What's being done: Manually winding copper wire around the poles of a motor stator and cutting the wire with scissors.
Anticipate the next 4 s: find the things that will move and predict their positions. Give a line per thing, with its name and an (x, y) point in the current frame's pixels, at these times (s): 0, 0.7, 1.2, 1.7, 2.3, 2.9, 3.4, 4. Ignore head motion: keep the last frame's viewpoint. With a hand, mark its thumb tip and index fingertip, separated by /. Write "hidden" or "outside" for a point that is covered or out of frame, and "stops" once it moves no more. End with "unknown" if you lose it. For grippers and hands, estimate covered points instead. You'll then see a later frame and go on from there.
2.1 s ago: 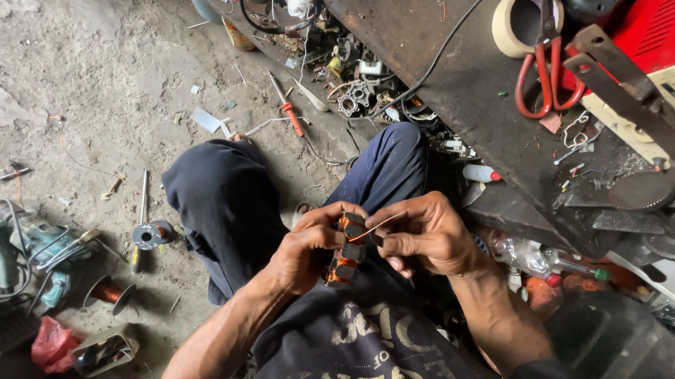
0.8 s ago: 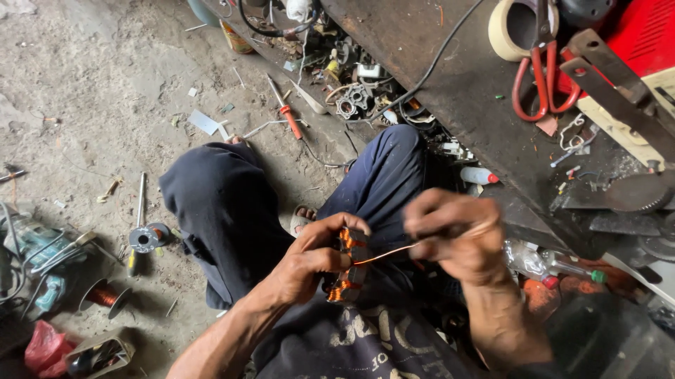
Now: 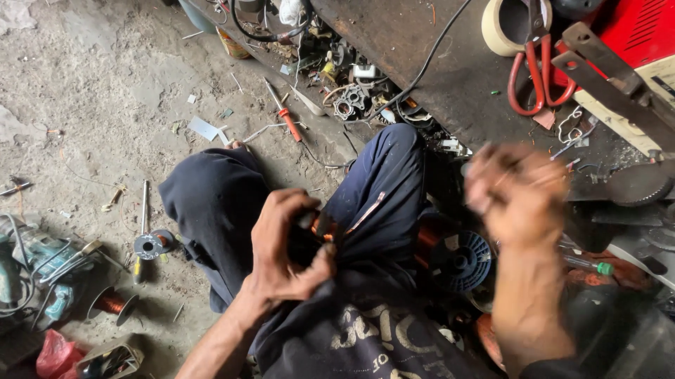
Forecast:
motor stator with copper windings: (314, 234) (324, 229) (324, 238) (324, 240) (327, 245) (329, 250) (327, 249) (332, 230)
strand of copper wire: (366, 214) (340, 227) (344, 236) (341, 236) (347, 240) (344, 244) (342, 239) hidden
left hand: (331, 246)/(317, 201) (312, 223)/(339, 202) (320, 204)/(344, 209) (322, 212)/(349, 211) (330, 217)/(358, 222) (338, 214)/(359, 227) (332, 203)/(360, 218) (336, 205)/(347, 202)
right hand: (475, 173)/(477, 160) (357, 220)/(356, 218) (350, 224)/(350, 233) (349, 222)/(351, 230) (358, 228)/(359, 232) (388, 245)/(352, 236) (384, 242)/(349, 232) (363, 220)/(348, 228)

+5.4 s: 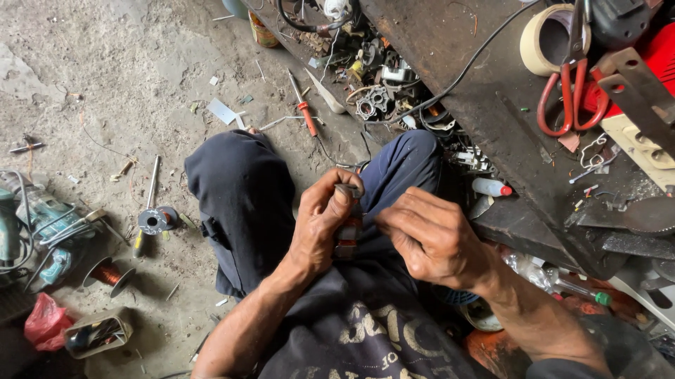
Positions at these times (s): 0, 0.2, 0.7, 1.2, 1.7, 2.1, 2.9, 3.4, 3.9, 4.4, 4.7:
motor stator with copper windings: (348, 221) (350, 219) (350, 225) (346, 225) (348, 221) (342, 217) (323, 192) (342, 189) (351, 189) (359, 192) (366, 194)
red-handled scissors: (573, 69) (573, 69) (573, 69) (573, 69) (573, 69) (573, 69) (583, 57) (572, 96) (412, 221) (410, 214) (415, 215)
left hand: (349, 190)/(363, 198) (365, 198)/(365, 201) (360, 200)/(367, 208) (348, 187)/(358, 198) (367, 215)/(364, 212) (353, 216)/(359, 197) (292, 157)/(342, 154) (294, 155)/(354, 151) (312, 166)/(342, 145) (328, 180)/(354, 144) (340, 184)/(365, 142)
right hand: (379, 213)/(375, 223) (377, 214)/(376, 225) (372, 205)/(374, 214) (375, 212)/(371, 223) (369, 208)/(371, 216) (365, 218)/(369, 231) (567, 96)/(579, 68) (568, 135)/(580, 108) (396, 243)/(414, 214) (382, 243)/(404, 218) (392, 229)/(418, 226)

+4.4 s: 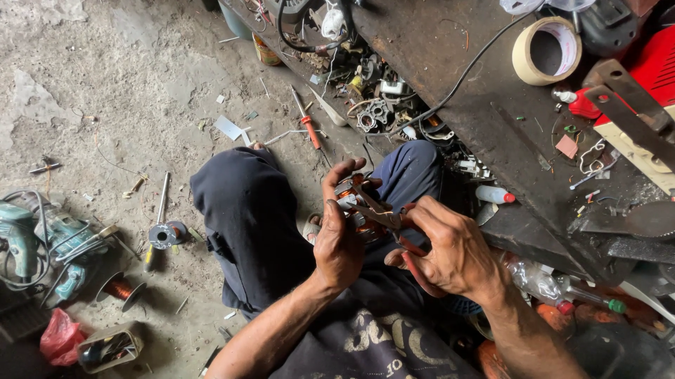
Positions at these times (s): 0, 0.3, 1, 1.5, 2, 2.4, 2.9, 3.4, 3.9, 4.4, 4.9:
motor stator with copper windings: (359, 206) (365, 208) (370, 203) (449, 154) (514, 71) stops
red-handled scissors: (401, 232) (409, 231) (564, 107) (617, 53) (617, 53) (621, 35) (612, 29) (626, 39) (606, 50) stops
translucent plastic bag: (543, 5) (543, 5) (543, 5) (543, 5) (543, 5) (543, 5) (543, 5) (543, 5) outside outside outside
left hand: (326, 198)/(352, 160) (336, 202)/(362, 159) (332, 160)/(395, 157) (422, 153)/(453, 99) (431, 39)/(419, 21) (400, 113)/(401, 84) (411, 137)/(403, 118) outside outside outside outside
right hand: (382, 256)/(403, 231) (393, 242)/(419, 238) (538, 157)/(583, 120) (417, 191)/(452, 115) (518, 122)/(512, 51) (554, 120)/(586, 106) (564, 127)/(585, 122) (565, 130)/(581, 123) outside outside (575, 113)/(600, 91)

